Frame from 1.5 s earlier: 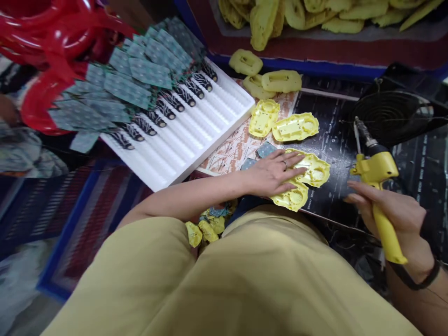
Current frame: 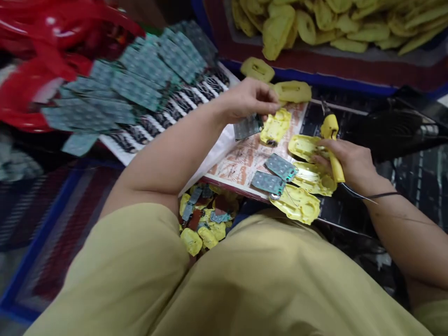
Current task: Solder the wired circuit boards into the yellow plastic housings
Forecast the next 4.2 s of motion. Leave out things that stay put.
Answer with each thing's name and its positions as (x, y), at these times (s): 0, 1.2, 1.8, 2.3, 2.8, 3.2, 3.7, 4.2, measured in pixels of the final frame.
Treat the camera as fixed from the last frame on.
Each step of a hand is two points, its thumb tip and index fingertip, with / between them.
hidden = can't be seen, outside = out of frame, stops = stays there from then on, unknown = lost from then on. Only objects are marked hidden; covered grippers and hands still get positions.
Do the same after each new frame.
yellow soldering gun: (331, 140) (368, 184) (376, 175) (371, 177) (374, 178) (379, 183) (365, 183) (375, 185)
yellow plastic housing: (308, 148) (320, 152) stops
green wired circuit board: (247, 127) (281, 154) (282, 152) (280, 150) (280, 151) (281, 153) stops
left hand: (281, 113)/(275, 112) (302, 151)/(304, 153) (307, 149)/(309, 149) (305, 148)/(308, 149) (307, 148)/(309, 148) (307, 147)/(311, 146) (306, 151)/(309, 150) (306, 151)/(309, 151)
right hand: (315, 155)/(317, 146) (358, 190)/(367, 189) (369, 181)/(377, 176) (360, 184)/(370, 184) (365, 187)/(373, 180) (366, 191)/(378, 188) (352, 190)/(367, 195) (362, 192)/(377, 199)

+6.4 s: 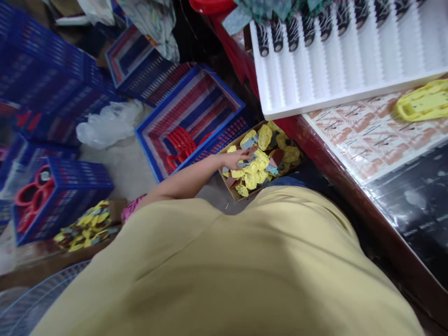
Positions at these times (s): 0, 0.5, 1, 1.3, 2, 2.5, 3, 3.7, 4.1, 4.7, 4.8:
yellow plastic housing: (424, 102) (424, 102) (424, 102) (352, 169) (362, 166) (362, 166) (378, 167) outside outside outside outside
yellow plastic housing: outside outside outside outside (446, 128) (416, 129) (431, 128) outside outside outside outside
yellow plastic housing: outside outside outside outside outside outside (427, 225) outside (429, 222) (429, 219) (429, 219)
left hand: (251, 166)/(254, 159) (341, 165)/(341, 171) outside (402, 172)/(418, 184) outside (435, 125)/(436, 131) (372, 162)/(381, 158) (421, 160)/(441, 140) (403, 164)/(434, 174) outside outside

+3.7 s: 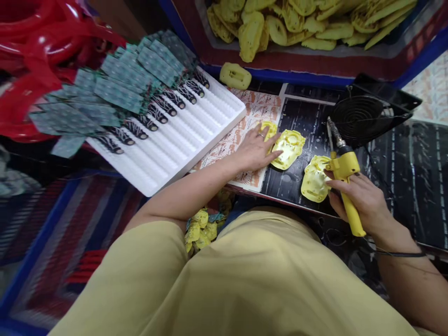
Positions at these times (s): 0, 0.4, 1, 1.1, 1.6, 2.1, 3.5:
yellow soldering gun: (345, 173) (321, 175) (335, 172) (332, 170) (318, 172) (317, 166) (355, 224)
yellow plastic housing: (288, 149) (283, 166) (266, 161) stops
yellow plastic housing: (267, 133) (280, 141) (269, 136) stops
yellow plastic housing: (316, 178) (299, 191) (297, 188) (297, 188) (289, 184) stops
left hand: (278, 152)/(279, 135) (274, 160)/(293, 153) (182, 72)/(184, 83) (187, 76)/(190, 85) (183, 54)/(182, 60) (271, 172)/(271, 172) (274, 182)/(276, 185)
right hand: (327, 191)/(323, 185) (308, 193)/(304, 181) (311, 192)/(320, 168) (310, 192)/(316, 170) (298, 191)/(300, 183) (289, 194)/(299, 175) (347, 227)/(362, 214)

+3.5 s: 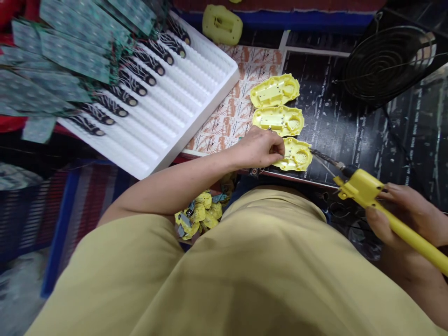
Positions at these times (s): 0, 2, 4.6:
green wired circuit board: hidden (242, 144) (249, 156)
left hand: (276, 156)/(279, 159) (279, 153)/(281, 156) outside/(176, 17)
right hand: (357, 198)/(378, 183) (355, 200)/(356, 198) unknown

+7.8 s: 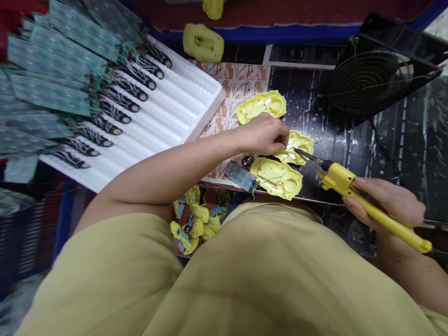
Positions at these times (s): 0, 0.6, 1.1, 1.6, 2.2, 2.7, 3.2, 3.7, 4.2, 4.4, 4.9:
yellow soldering gun: (344, 185) (359, 183) (363, 165) (335, 141) (299, 87) (312, 81) (306, 79) (344, 38) (313, 102) (327, 105) (361, 147)
yellow plastic housing: (262, 106) (262, 106) (265, 106) (277, 117) (277, 116) (285, 122) (287, 122) (290, 121) (291, 122) (297, 122) (298, 124)
green wired circuit board: hidden hidden hidden hidden (127, 48) (239, 112) (272, 133) (257, 124) (253, 117) (252, 114) (250, 109)
left hand: (277, 147)/(283, 150) (279, 147)/(282, 149) (266, 120)/(267, 114) (189, 62)/(199, 63) outside/(100, 6) (248, 55)/(237, 61) unknown
right hand: (337, 190)/(346, 189) (349, 193)/(352, 195) (344, 182)/(377, 164) (319, 161)/(310, 158) (286, 120)/(284, 113) (287, 121)/(287, 110) (280, 117)/(273, 116) (297, 92)/(311, 74) (298, 125)/(295, 116) (305, 132)/(304, 124) (355, 157)/(373, 132)

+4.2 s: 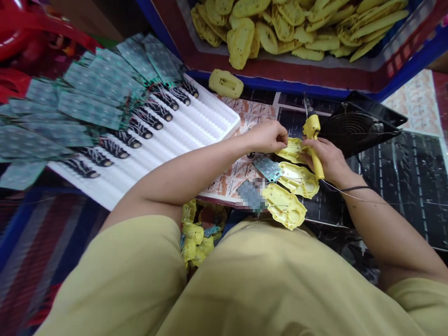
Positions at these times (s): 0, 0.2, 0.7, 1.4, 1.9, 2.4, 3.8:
yellow soldering gun: (313, 137) (325, 141) (353, 176) (348, 176) (343, 175) (350, 176) (350, 184)
green wired circuit board: (266, 145) (264, 142) (260, 137) stops
left hand: (279, 147)/(283, 148) (284, 150)/(289, 152) (289, 148)/(291, 151) (289, 149)/(290, 150) (289, 148)/(290, 149) (289, 148)/(290, 149) (288, 153)/(290, 154)
right hand: (300, 154)/(297, 146) (307, 160)/(306, 153) (349, 183)/(362, 165) (341, 182)/(351, 185) (331, 183)/(345, 185) (340, 184)/(353, 175) (340, 189)/(352, 192)

